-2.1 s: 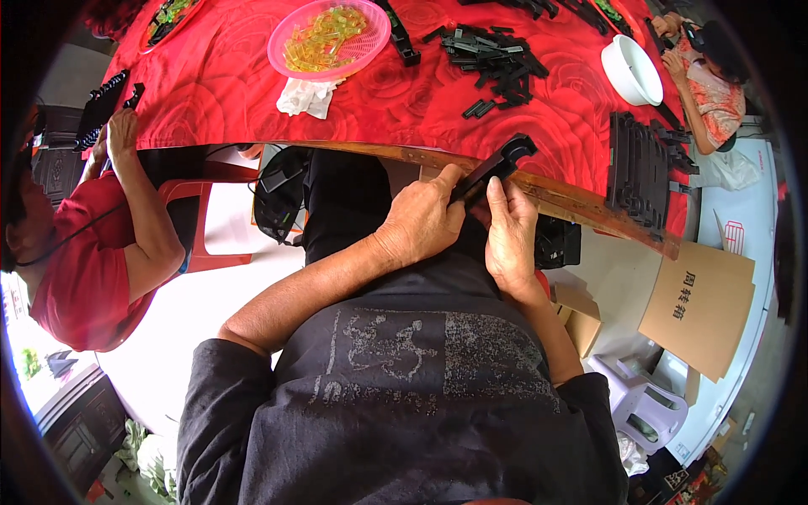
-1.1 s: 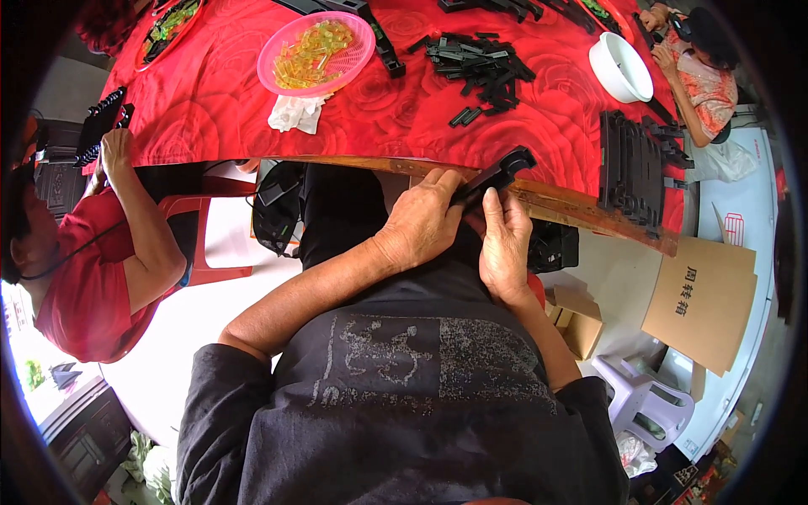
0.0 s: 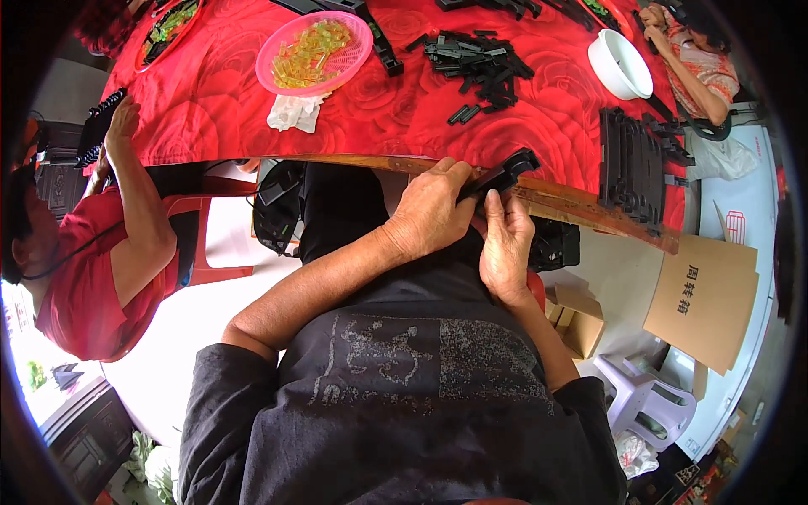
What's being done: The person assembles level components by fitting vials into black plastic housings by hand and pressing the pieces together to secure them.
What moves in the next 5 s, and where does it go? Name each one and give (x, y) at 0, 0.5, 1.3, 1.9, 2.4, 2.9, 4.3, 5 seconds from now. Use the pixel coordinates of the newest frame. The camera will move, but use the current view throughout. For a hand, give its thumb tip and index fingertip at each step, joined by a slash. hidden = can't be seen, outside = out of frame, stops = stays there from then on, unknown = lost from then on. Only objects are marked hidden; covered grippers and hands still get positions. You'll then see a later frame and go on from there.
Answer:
small black plastic cover strip: (458, 114) (458, 114) (458, 114) (458, 114) (458, 114) (458, 114) (426, 101) (427, 125)
left hand: (470, 198)/(469, 182) (461, 206)/(460, 190) (472, 195)/(471, 181) (469, 202)/(464, 189) (476, 200)/(477, 179) (466, 214)/(466, 200) (410, 103)/(410, 95) (419, 124)/(414, 119)
right hand: (494, 194)/(483, 188) (495, 189)/(486, 189) (500, 185)/(490, 187) (506, 184)/(499, 188) (514, 181)/(502, 181) (520, 184)/(507, 181) (532, 181)/(515, 183) (521, 178)/(514, 184)

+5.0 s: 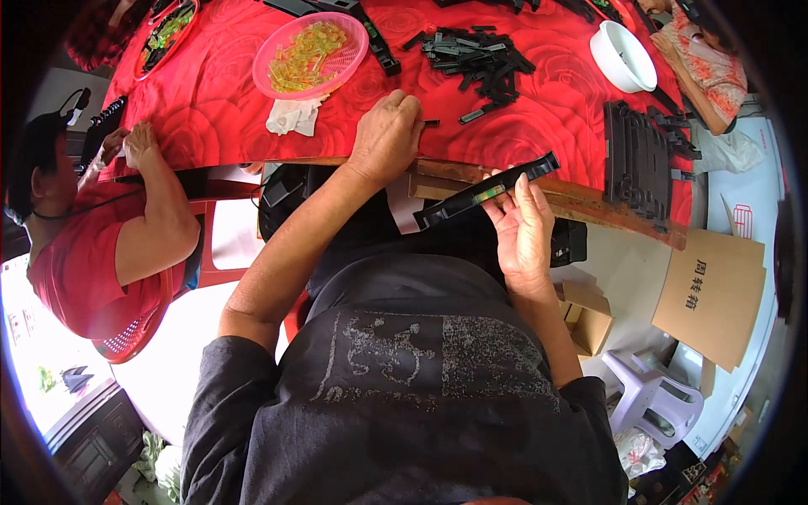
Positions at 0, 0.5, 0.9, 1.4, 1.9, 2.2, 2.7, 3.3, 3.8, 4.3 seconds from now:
small black plastic cover strip: (427, 124) (430, 134) (434, 136) (471, 187) (474, 184) (472, 185) (469, 193) (471, 199) (465, 205) (464, 208)
left hand: (419, 123)/(413, 118) (421, 132)/(417, 125) (425, 140)/(423, 130) (461, 198)/(457, 197) (467, 205)/(460, 205) (469, 207)/(462, 207) (466, 207)/(463, 194) (471, 215)/(478, 200) (467, 223)/(474, 217) (472, 229)/(478, 219)
right hand: (523, 176)/(516, 182) (521, 178)/(513, 183) (521, 179)/(517, 185) (522, 182)/(516, 179) (515, 183)/(510, 178) (514, 183)/(507, 182) (514, 185)/(511, 185) (518, 190)/(513, 185) (490, 208)/(499, 191) (487, 206)/(496, 182)

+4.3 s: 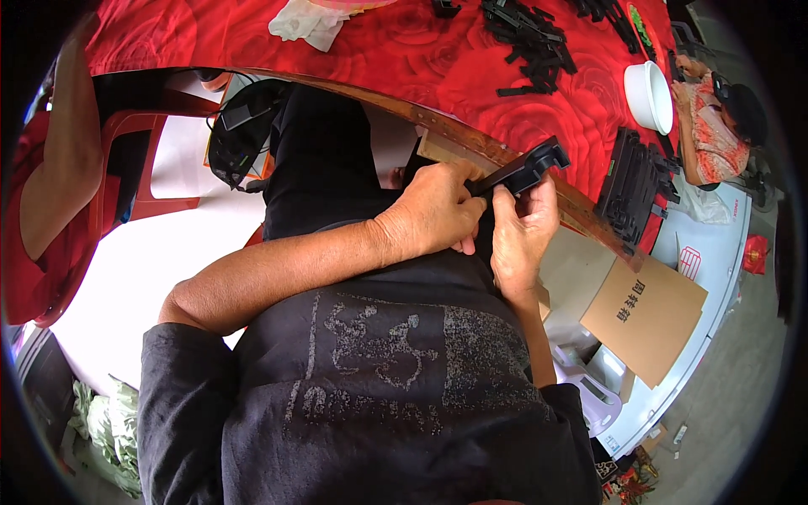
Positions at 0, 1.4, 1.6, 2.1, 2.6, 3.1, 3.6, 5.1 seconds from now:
long black plastic level housing: (500, 181) (497, 169) (496, 170) (488, 169) (493, 171) (489, 174) (486, 175) (508, 167)
left hand: (482, 208)/(484, 197) (483, 194)/(490, 130) (482, 186)/(506, 138) (470, 181)/(487, 141) (476, 184)/(494, 143) (472, 189)/(488, 148) (469, 187)/(483, 147) (483, 174)/(504, 144)
right hand: (499, 187)/(516, 166) (508, 171)/(483, 158) (507, 172)/(487, 155) (501, 173)/(480, 149) (501, 177)/(486, 153) (504, 174)/(481, 156) (503, 173)/(481, 156) (517, 178)/(510, 155)

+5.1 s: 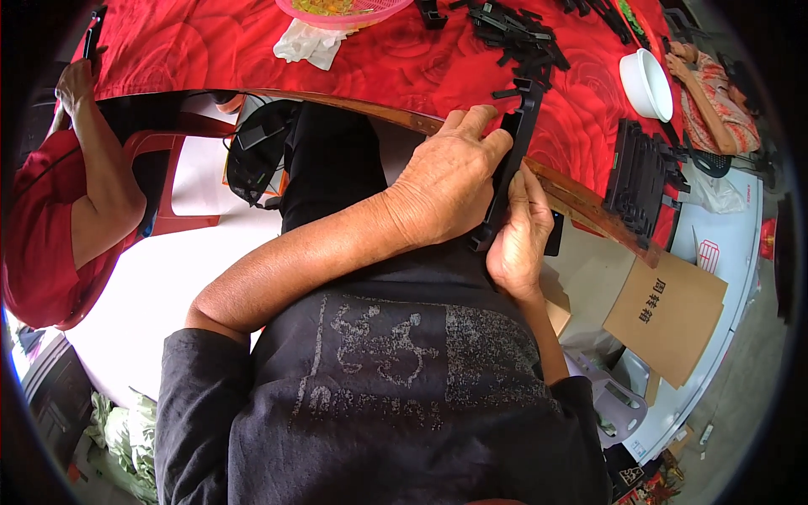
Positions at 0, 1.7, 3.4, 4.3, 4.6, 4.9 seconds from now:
long black plastic level housing: (508, 165) (511, 167) (491, 175) (492, 183) stops
left hand: (483, 174)/(500, 143) (482, 195)/(502, 177) (473, 176)/(476, 163) (483, 165)/(488, 154) stops
right hand: (518, 176)/(511, 155) (527, 175)/(505, 155) (509, 179)/(483, 167) (551, 183)/(483, 189) (546, 186)/(482, 189) (484, 215)/(473, 187)

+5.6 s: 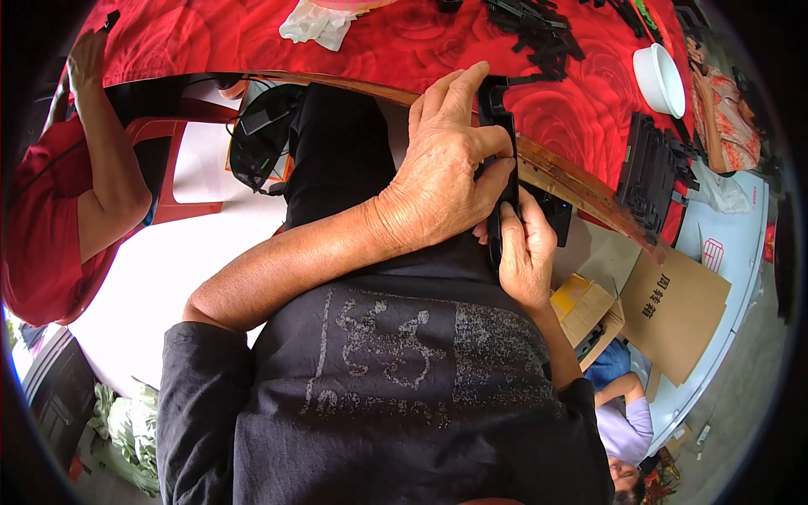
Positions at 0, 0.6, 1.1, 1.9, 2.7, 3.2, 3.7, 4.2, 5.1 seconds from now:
long black plastic level housing: (508, 181) (512, 179) (516, 182) (522, 166) (530, 129) (526, 128) (522, 124) (522, 124) (522, 166)
left hand: (499, 164)/(502, 154) (500, 165)/(499, 155) (507, 165)/(505, 155) (509, 154)/(514, 136) (529, 123)/(515, 95) (522, 117)/(509, 99) (520, 116)/(506, 95) (514, 121)/(503, 95) (496, 188)/(507, 137)
right hand: (503, 208)/(492, 182) (508, 199)/(495, 179) (505, 190)/(499, 173) (507, 186)/(510, 169) (519, 156)/(521, 140) (526, 154)/(530, 134) (517, 152)/(522, 137) (541, 148)/(520, 145) (560, 145)/(538, 144)

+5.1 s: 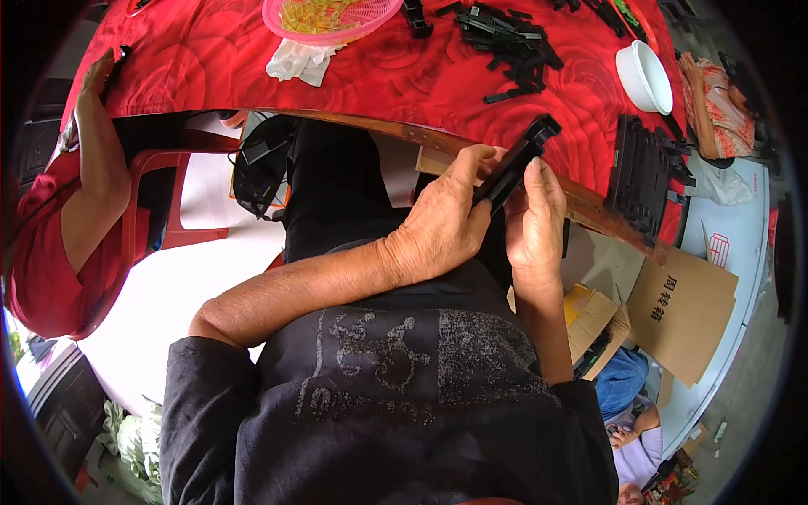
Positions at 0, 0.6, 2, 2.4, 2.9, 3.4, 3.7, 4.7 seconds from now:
left hand: (477, 205)/(484, 155) (484, 236)/(507, 200) (493, 204)/(480, 188) (492, 203)/(486, 191) (506, 196)/(496, 190) (516, 182)/(503, 165) (515, 180)/(504, 170) (509, 184)/(501, 176)
right hand: (537, 157)/(515, 158) (549, 169)/(528, 167) (535, 167)/(515, 165) (537, 168)/(517, 167) (540, 169)/(521, 169) (536, 166)/(517, 164) (533, 168)/(514, 164) (538, 163)/(518, 163)

